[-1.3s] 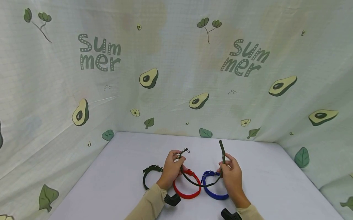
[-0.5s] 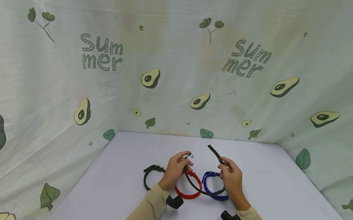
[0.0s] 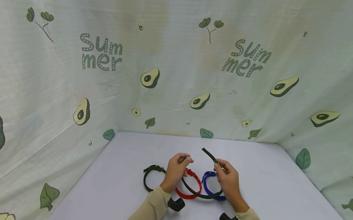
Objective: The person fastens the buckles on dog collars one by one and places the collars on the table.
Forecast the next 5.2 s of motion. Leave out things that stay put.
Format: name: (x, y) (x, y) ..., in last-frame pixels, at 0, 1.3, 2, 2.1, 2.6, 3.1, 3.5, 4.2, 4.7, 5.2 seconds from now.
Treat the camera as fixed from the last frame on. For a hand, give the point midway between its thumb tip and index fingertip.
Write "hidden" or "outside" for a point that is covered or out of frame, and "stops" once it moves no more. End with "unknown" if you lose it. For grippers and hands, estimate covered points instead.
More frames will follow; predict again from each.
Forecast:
dark green dog collar: (203, 177) (203, 180) (204, 181) stops
left hand: (192, 159) (195, 159) (198, 162) (198, 163) (200, 163) (204, 167) (207, 171) (205, 167) stops
right hand: (217, 164) (212, 171) (210, 171) (210, 170) (209, 171) (208, 170) stops

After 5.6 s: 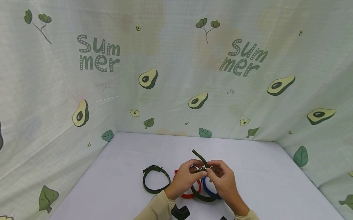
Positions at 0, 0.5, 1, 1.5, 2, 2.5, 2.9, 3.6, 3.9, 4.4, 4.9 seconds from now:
dark green dog collar: (205, 182) (204, 183) (204, 182) (203, 182) (201, 181) (199, 179) (198, 179) (198, 180) (199, 180) (202, 180) (202, 180)
left hand: (208, 171) (208, 170) (208, 170) (208, 171) (206, 167) (206, 166) (206, 166) (203, 164) (203, 164) (201, 162) (196, 159)
right hand: (209, 168) (213, 165) (216, 162) (220, 158) (217, 161) (212, 166) (211, 167) (207, 166) (207, 167) (208, 169) (208, 170)

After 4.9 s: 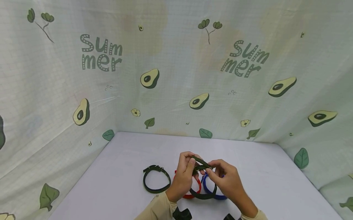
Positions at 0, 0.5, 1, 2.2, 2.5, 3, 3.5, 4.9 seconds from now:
left hand: (196, 159) (196, 157) (208, 167) (208, 167) (204, 165) (205, 165) (206, 169) (208, 168)
right hand: (209, 170) (210, 170) (212, 166) (212, 163) (211, 165) (211, 167) (210, 168) (215, 165)

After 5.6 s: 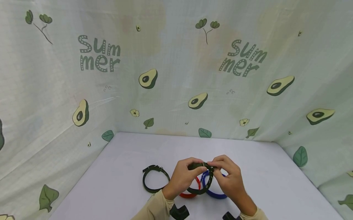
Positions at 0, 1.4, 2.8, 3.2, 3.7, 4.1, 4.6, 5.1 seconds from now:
dark green dog collar: (199, 178) (197, 178) (198, 177) (205, 178) (208, 178) (209, 180) (214, 181) (224, 181)
left hand: (208, 168) (204, 165) (197, 159) (200, 162) (202, 166) (201, 168) (207, 171) (215, 177)
right hand: (215, 168) (211, 167) (206, 167) (211, 164) (214, 164) (219, 172) (225, 176) (233, 174)

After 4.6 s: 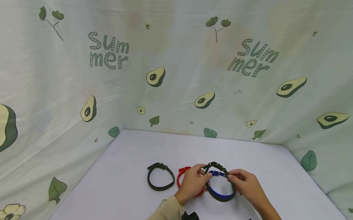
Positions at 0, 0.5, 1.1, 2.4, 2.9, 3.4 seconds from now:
dark green dog collar: (220, 182) (230, 182) (237, 182) (253, 186) (256, 188) (256, 188)
left hand: (213, 172) (221, 178) (229, 179) (245, 183) stops
right hand: (231, 177) (240, 176) (248, 178) (265, 181) (267, 183) (268, 183)

